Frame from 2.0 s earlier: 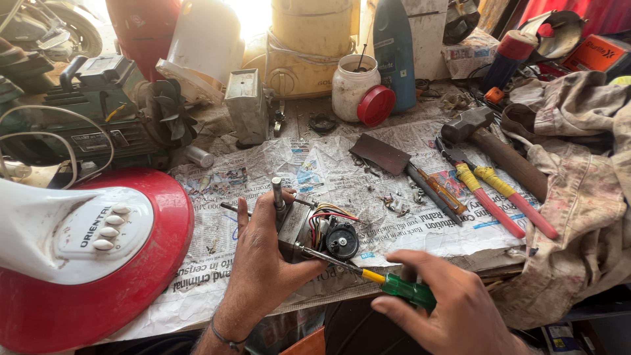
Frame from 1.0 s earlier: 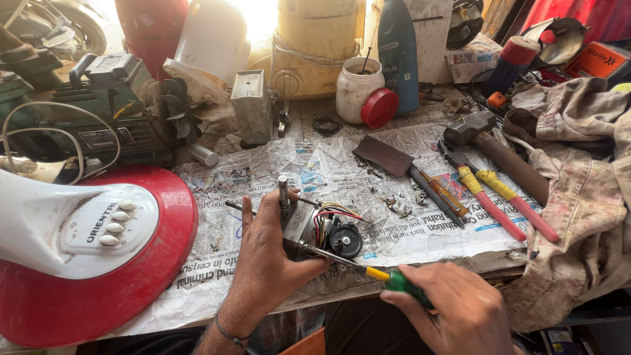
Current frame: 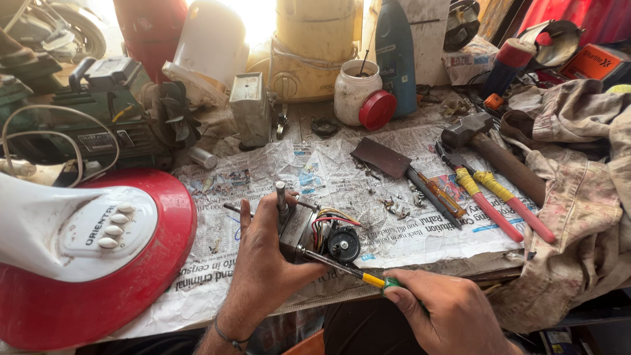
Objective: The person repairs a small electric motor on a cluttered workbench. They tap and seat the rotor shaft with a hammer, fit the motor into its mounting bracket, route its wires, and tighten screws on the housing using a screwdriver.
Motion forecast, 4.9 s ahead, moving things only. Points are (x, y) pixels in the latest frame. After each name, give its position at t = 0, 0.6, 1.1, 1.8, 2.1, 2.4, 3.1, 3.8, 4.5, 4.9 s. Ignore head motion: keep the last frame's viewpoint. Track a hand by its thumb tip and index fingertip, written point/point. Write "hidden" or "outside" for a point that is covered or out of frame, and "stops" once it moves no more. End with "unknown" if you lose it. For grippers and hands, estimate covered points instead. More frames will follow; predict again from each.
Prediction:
right hand: (392, 295)/(395, 275) (380, 307)/(402, 275) (385, 302)/(398, 278) (391, 294)/(384, 280) (392, 303)/(398, 276) (388, 297)/(371, 285) (386, 313)/(379, 278) (386, 303)/(395, 279) (387, 301)/(389, 267) (386, 304)/(392, 278)

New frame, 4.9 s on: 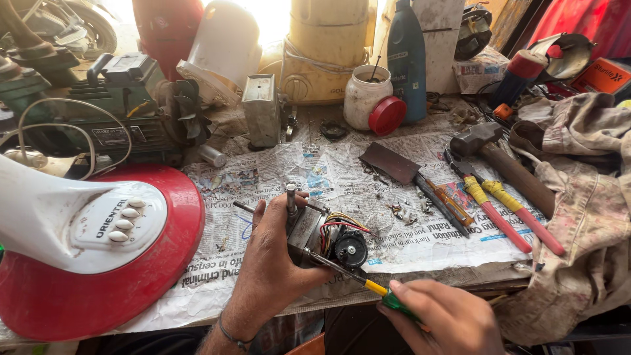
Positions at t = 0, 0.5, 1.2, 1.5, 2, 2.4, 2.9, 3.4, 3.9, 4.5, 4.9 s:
small electric motor with wires and black gear: (318, 236) (319, 235) (318, 238) (322, 237) (318, 236) (319, 236) (315, 238) (313, 239) (312, 239) (313, 243) (299, 243)
green and yellow screwdriver: (376, 288) (376, 287) (376, 290) (379, 290) (374, 289) (373, 295) (415, 254) (394, 246) (390, 249) (392, 244) (381, 246)
left hand: (336, 273)/(302, 200) (337, 268)/(303, 202) (337, 277)/(304, 202) (339, 277)/(307, 202) (338, 276)/(305, 203) (339, 280)/(304, 203) (333, 279)/(301, 202) (331, 280)/(300, 202) (330, 278)/(298, 203) (327, 277)/(303, 208) (319, 288)/(293, 210)
right hand: (390, 310)/(397, 284) (395, 301)/(385, 275) (407, 317)/(378, 295) (398, 317)/(381, 288) (390, 314)/(390, 281) (396, 300)/(377, 289) (432, 282)/(438, 249) (410, 274)/(409, 241) (407, 274)/(404, 248) (404, 269)/(394, 238) (400, 276)/(395, 248)

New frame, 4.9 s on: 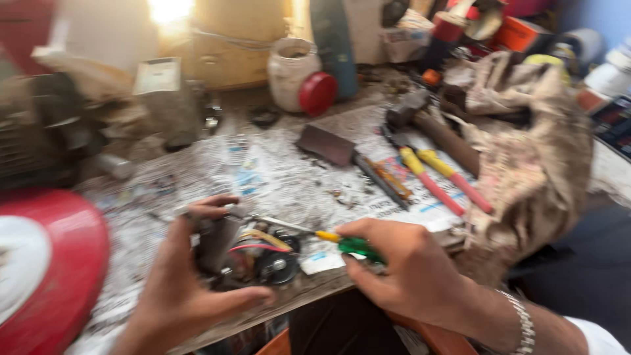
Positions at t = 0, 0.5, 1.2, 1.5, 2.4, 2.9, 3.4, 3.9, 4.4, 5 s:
small electric motor with wires and black gear: (237, 250) (233, 254) (236, 256) (242, 254) (260, 235) (258, 233) (258, 232) (265, 232) (269, 236) (263, 240)
green and yellow screwdriver: (327, 236) (323, 243) (325, 246) (327, 246) (371, 290) (349, 269) (344, 268) (362, 269) (364, 272) (364, 287)
left hand: (266, 295)/(224, 215) (240, 250)/(241, 223) (244, 245)/(249, 220) (251, 241)/(254, 219) (267, 279)/(250, 196) (274, 276)/(249, 195) (273, 278)/(250, 195) (278, 276)/(255, 197) (282, 277)/(258, 199) (275, 287)/(250, 202)
right hand: (351, 262)/(342, 235) (349, 270)/(315, 245) (344, 272)/(318, 245) (343, 262)/(321, 246) (394, 313)/(386, 287) (379, 293)/(365, 264) (378, 290)/(364, 262) (385, 288)/(361, 275) (371, 287)/(347, 266) (376, 298)/(383, 287)

